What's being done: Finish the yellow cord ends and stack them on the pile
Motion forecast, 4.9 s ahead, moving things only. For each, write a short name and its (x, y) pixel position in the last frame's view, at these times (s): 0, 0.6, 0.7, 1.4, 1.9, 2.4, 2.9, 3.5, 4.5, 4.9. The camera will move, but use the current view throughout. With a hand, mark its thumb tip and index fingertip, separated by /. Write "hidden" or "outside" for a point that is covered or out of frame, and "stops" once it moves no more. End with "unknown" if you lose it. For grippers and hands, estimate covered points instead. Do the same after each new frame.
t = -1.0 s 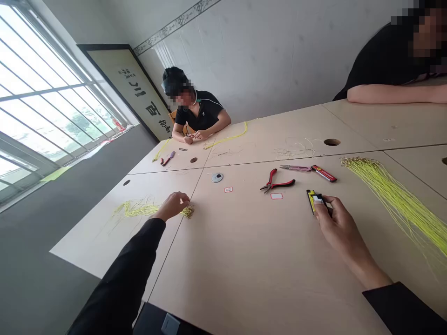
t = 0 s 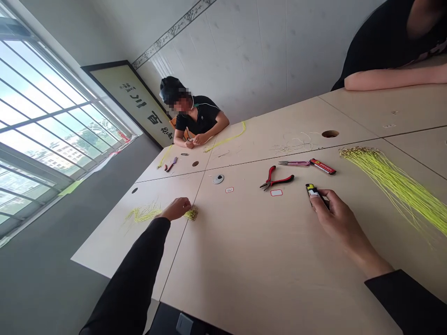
white and black lighter: (318, 197) (316, 196) (315, 195) (316, 196) (312, 205) (308, 205) (312, 205) stops
yellow cord: hidden hidden hidden (162, 205) (217, 209) (229, 210) (228, 213) stops
left hand: (190, 207)/(189, 210) (191, 208)/(187, 211) (190, 208)/(186, 211) (186, 194)/(186, 194) (266, 193)/(264, 178) (293, 209)/(287, 190) (293, 213)/(288, 191) (292, 208)/(294, 212) (292, 205)/(293, 211) (293, 205)/(295, 211)
right hand: (309, 194)/(310, 199) (308, 195)/(310, 200) (308, 195)/(310, 200) (308, 195)/(311, 202) (295, 202)/(294, 201) (292, 204)/(293, 207) (295, 203)/(299, 210) (297, 203)/(301, 209) (293, 206)/(296, 207) (294, 206)/(298, 207)

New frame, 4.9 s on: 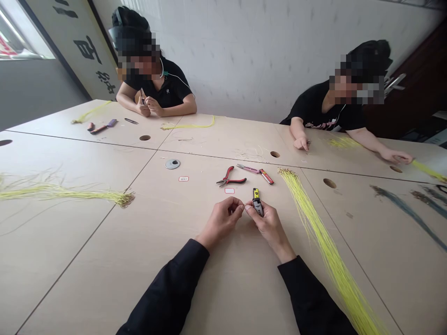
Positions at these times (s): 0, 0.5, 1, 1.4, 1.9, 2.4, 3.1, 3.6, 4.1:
white and black lighter: (258, 207) (256, 208) (254, 209) (258, 207) (260, 207) (251, 213) (260, 209) (263, 207) (259, 210)
right hand: (246, 206)/(246, 208) (245, 209)/(245, 212) (243, 211)/(244, 214) (247, 206)/(245, 207) (247, 205)/(247, 209) (251, 201)/(258, 222) (259, 198)/(253, 212) (250, 203)/(252, 212) (246, 207)/(245, 212)

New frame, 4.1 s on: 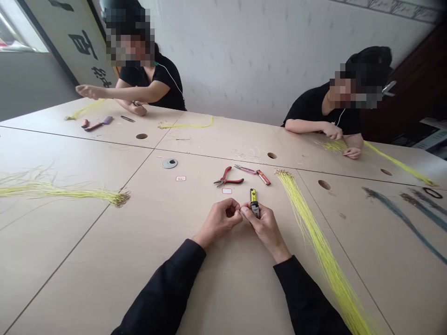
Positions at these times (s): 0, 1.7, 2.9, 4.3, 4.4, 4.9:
white and black lighter: (256, 210) outside (259, 186) (251, 200) stops
left hand: (241, 212)/(237, 215) (242, 220)/(245, 223) (240, 208)/(242, 219) (118, 190)/(114, 194) (118, 190)/(114, 194) (119, 196)/(120, 197)
right hand: (243, 207)/(241, 212) (399, 175)/(400, 184) (255, 185)/(257, 189) (247, 197)/(245, 203) stops

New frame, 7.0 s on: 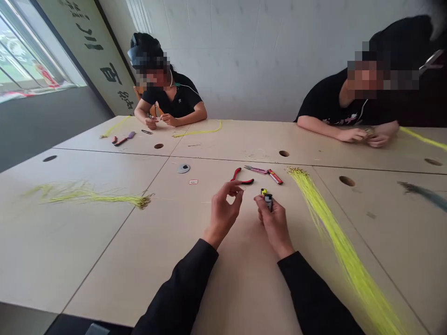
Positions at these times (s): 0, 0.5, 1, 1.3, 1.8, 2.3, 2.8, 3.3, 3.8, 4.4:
white and black lighter: (269, 202) (265, 202) (264, 203) (264, 203) (264, 203) (261, 204) (261, 204) (260, 206) (267, 202) (283, 196)
yellow cord: (178, 200) (186, 203) stops
left hand: (242, 190)/(242, 183) (249, 204)/(250, 194) (247, 202)/(247, 206) (247, 202)/(247, 205) (247, 202)/(246, 205) (249, 203)/(247, 209) stops
right hand: (257, 197)/(256, 202) (252, 199)/(252, 202) (252, 199)/(250, 200) (253, 199)/(252, 202) (253, 199)/(253, 204) (249, 201)/(250, 205) (249, 203)/(250, 205) (249, 205)/(251, 208) (255, 200)/(254, 197) (276, 194)/(276, 190)

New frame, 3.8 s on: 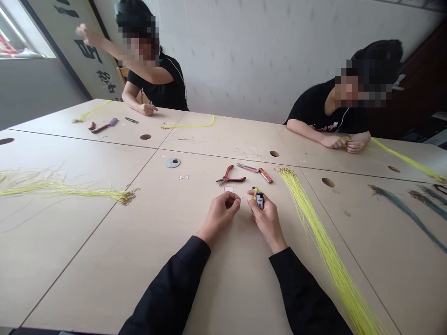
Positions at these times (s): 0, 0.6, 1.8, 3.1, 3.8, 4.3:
white and black lighter: (260, 200) (275, 194) (263, 192) stops
yellow and black lighter: (255, 192) (255, 192) (249, 201) hidden (255, 202) (271, 200)
right hand: (248, 197)/(246, 195) (268, 192)/(267, 189) (252, 193)/(244, 199) (249, 196)/(244, 203) (244, 199)/(244, 205) (262, 199)/(265, 204)

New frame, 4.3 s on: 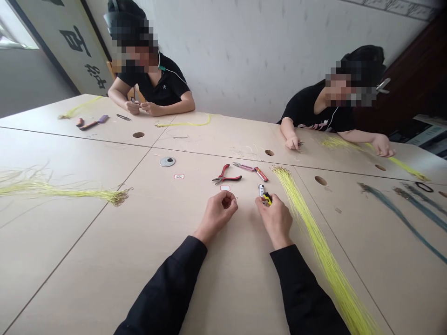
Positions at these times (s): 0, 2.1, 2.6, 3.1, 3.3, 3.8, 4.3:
yellow and black lighter: (267, 199) hidden hidden (350, 180) (306, 170) (304, 169) (369, 277)
yellow cord: (173, 201) hidden hidden (383, 244) (337, 231) (333, 232) (338, 243)
left hand: (235, 203)/(234, 205) (241, 208)/(242, 210) (240, 206)/(241, 209) (238, 203)/(239, 209) (239, 201)/(239, 207) (239, 200)/(241, 206) (245, 200)/(247, 201)

